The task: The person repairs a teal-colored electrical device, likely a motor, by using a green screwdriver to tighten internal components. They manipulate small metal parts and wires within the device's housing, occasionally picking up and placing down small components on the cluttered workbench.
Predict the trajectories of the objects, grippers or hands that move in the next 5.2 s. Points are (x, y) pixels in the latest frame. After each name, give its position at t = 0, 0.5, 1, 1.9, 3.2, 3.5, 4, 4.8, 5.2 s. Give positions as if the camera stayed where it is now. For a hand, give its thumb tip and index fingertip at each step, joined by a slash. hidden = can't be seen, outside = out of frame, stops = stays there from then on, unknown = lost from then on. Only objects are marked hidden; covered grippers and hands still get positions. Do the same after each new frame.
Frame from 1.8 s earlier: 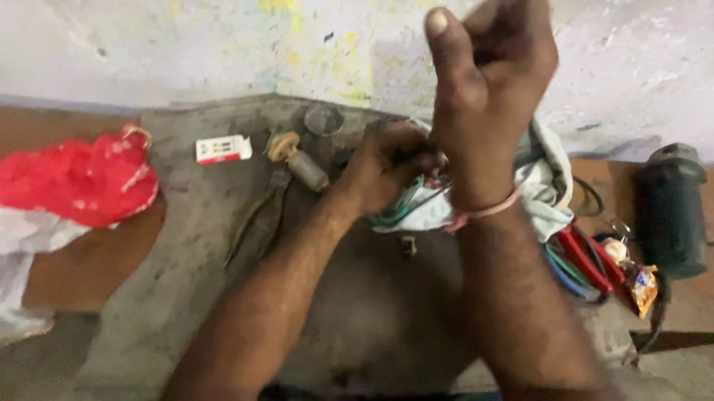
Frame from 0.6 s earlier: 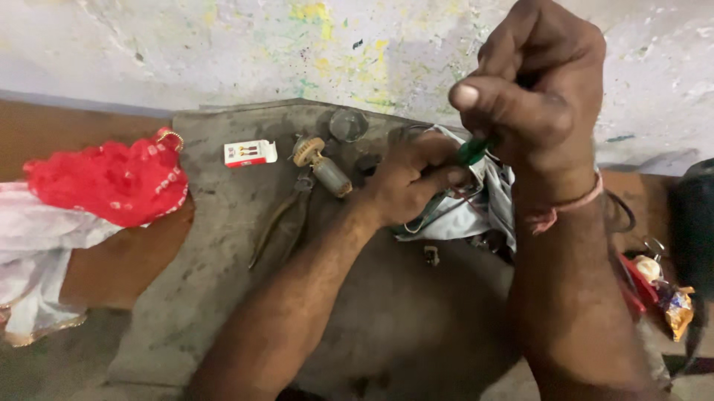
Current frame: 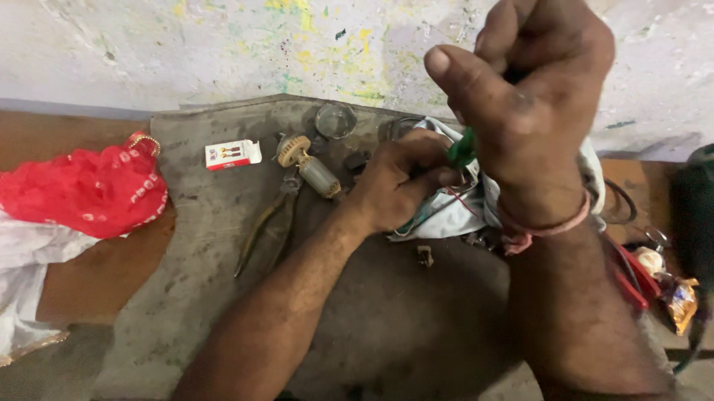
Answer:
teal motor housing: (418, 206) (410, 211) (412, 209) (438, 220) (421, 223) (412, 211) stops
green-handled screwdriver: (463, 148) (525, 154) (509, 165) (523, 166) (541, 173) (511, 161) (485, 157) (479, 161) (454, 161)
left hand: (451, 178)/(455, 173) (442, 188)/(462, 159) (398, 198)/(456, 169) (438, 212)/(476, 157) (441, 209)/(425, 158) (428, 193)/(407, 171) (446, 193)/(443, 160) (444, 190)/(441, 180) (440, 193)/(444, 184)
right hand: (441, 49)/(488, 74) (578, 96)/(536, 133) (521, 128)/(506, 117) (536, 123)/(519, 117) outside/(577, 147) (660, 92)/(541, 128) (572, 87)/(488, 119) (509, 68)/(493, 124) (513, 37)/(486, 100)

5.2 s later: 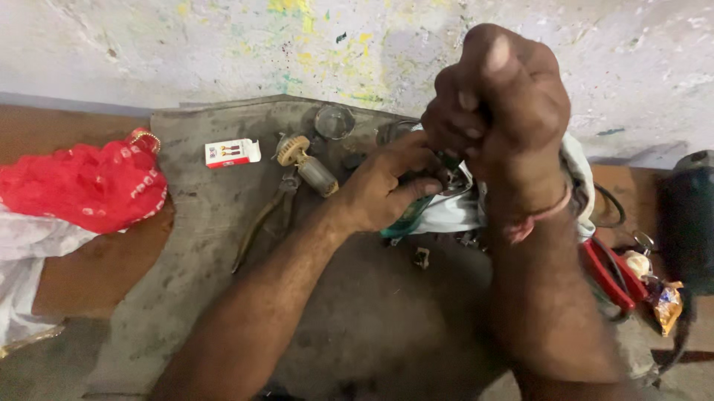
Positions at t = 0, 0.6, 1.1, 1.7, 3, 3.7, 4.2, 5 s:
green-handled screwdriver: (451, 157) (454, 159) (446, 153) (452, 151) (456, 159) (449, 156) (495, 153) (549, 150)
left hand: (437, 190)/(440, 181) (438, 186)/(437, 181) (429, 180)/(436, 158) (434, 184)/(435, 186) (438, 180)/(437, 179) (428, 175)/(432, 175) (424, 177)/(437, 155) (409, 189)/(433, 141)
right hand: (507, 41)/(481, 100) (511, 84)/(506, 94) (449, 28)/(462, 52) (440, 31)/(472, 56) (491, 85)/(487, 94) (495, 37)/(452, 87) (473, 41)/(457, 81) (549, 137)/(546, 125)

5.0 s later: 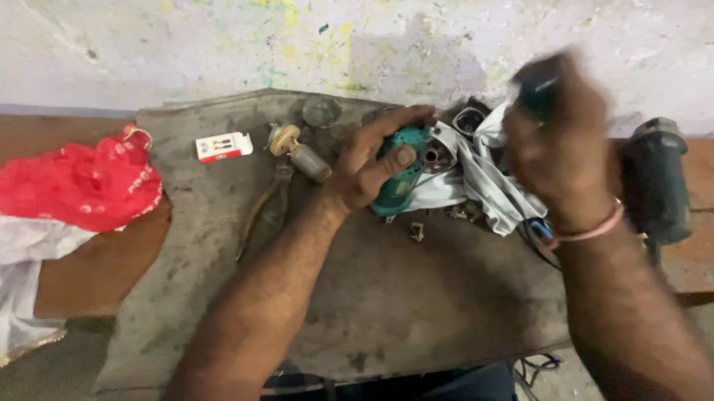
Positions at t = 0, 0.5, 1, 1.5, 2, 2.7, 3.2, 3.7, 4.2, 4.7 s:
teal motor housing: (398, 174) (408, 162) (410, 172) (401, 178) (413, 165) (411, 181) (411, 181) (396, 174) (395, 178) (394, 181)
green-handled screwdriver: (531, 111) (510, 127) (497, 145) (498, 150) (501, 150) (491, 150) (588, 111) (491, 133) (458, 124) (451, 106)
left hand: (407, 155)/(425, 112) (437, 161)/(406, 99) (446, 147)/(399, 129) (439, 154)/(391, 133) (409, 155)/(430, 111) (391, 159)/(433, 147) (407, 143)/(401, 106) (407, 155)/(400, 123) (414, 147)/(418, 120) (417, 151)/(420, 138)
right hand: (530, 100)/(527, 88) (506, 136)/(498, 119) (486, 146)/(480, 126) (479, 149)/(479, 133) (483, 149)/(482, 134) (479, 150)/(480, 136) (580, 102)/(638, 66) (469, 110)/(565, 43) (440, 106)/(502, 36) (420, 98)/(478, 39)

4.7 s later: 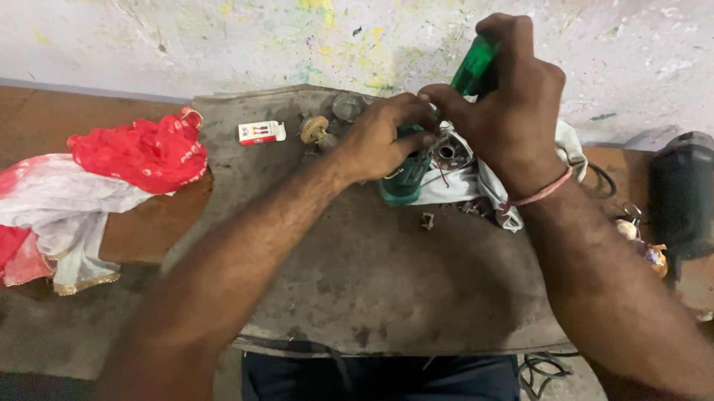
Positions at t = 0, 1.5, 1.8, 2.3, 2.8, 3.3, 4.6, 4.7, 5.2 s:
teal motor housing: (406, 169) (409, 166) (407, 167) (411, 151) (367, 81) (423, 145) stops
green-handled screwdriver: (455, 95) (439, 110) (450, 92) (554, 106) (513, 160) (506, 149) stops
small brass brush holder: (427, 221) (427, 221) (427, 221) (427, 221) (427, 221) (428, 220) (445, 189) (444, 188) (424, 153)
left hand: (429, 142)/(433, 130) (427, 144)/(430, 128) (433, 141)/(430, 123) (412, 191)/(374, 127) (389, 85)/(353, 67) (435, 181)/(402, 106) (437, 203)/(437, 177) (438, 199)/(437, 177) (419, 163)/(414, 141)
right hand: (431, 89)/(483, 35) (478, 15)/(482, 77) (493, 5)/(453, 65) (517, 130)/(521, 111) (481, 193)/(475, 164) (440, 231)/(426, 215) (449, 201)/(463, 180) (449, 200)/(462, 179) (463, 116)/(467, 110)

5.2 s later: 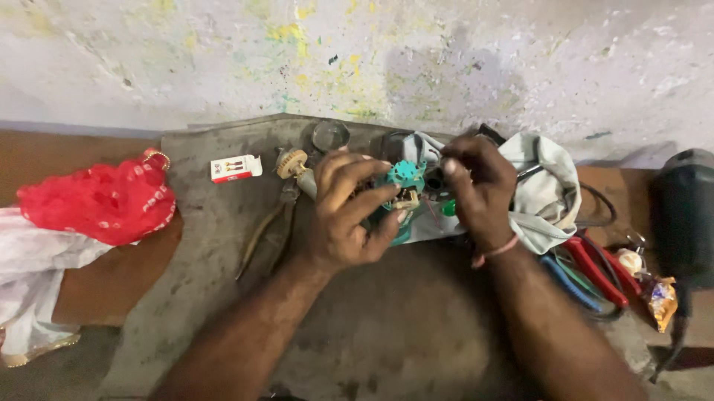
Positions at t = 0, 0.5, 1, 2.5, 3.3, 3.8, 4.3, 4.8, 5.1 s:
left hand: (400, 213)/(394, 190) (403, 211)/(395, 185) (404, 211)/(395, 184) (402, 211)/(392, 192) (398, 197)/(395, 186) (399, 207)/(398, 197) (396, 209)/(396, 205) (399, 205)/(399, 193) (401, 206)/(402, 193)
right hand: (448, 158)/(451, 151) (418, 210)/(426, 180) (421, 207)/(428, 190) (416, 206)/(424, 188) (417, 204)/(423, 184) (419, 207)/(423, 190) (419, 216)/(426, 204) (422, 213)/(430, 199) (422, 205)/(427, 196)

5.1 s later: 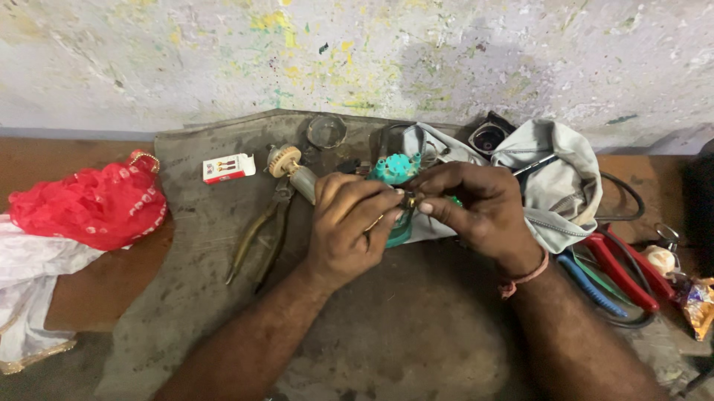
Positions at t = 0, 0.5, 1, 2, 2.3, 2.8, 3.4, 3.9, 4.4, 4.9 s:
left hand: (399, 210)/(397, 196) (408, 213)/(401, 192) (411, 219)/(402, 193) (397, 207)/(389, 185) (395, 208)/(391, 186) (394, 201)/(386, 184) (379, 211)/(386, 192) (378, 217)/(384, 196) (378, 223)/(389, 193) (377, 219)/(378, 188)
right hand: (422, 207)/(427, 197) (425, 200)/(426, 196) (428, 195)/(429, 198) (430, 195)/(433, 184) (418, 204)/(419, 183) (417, 201)/(414, 186) (415, 212)/(414, 189) (410, 219)/(410, 190) (430, 213)/(417, 189) (432, 212)/(415, 185)

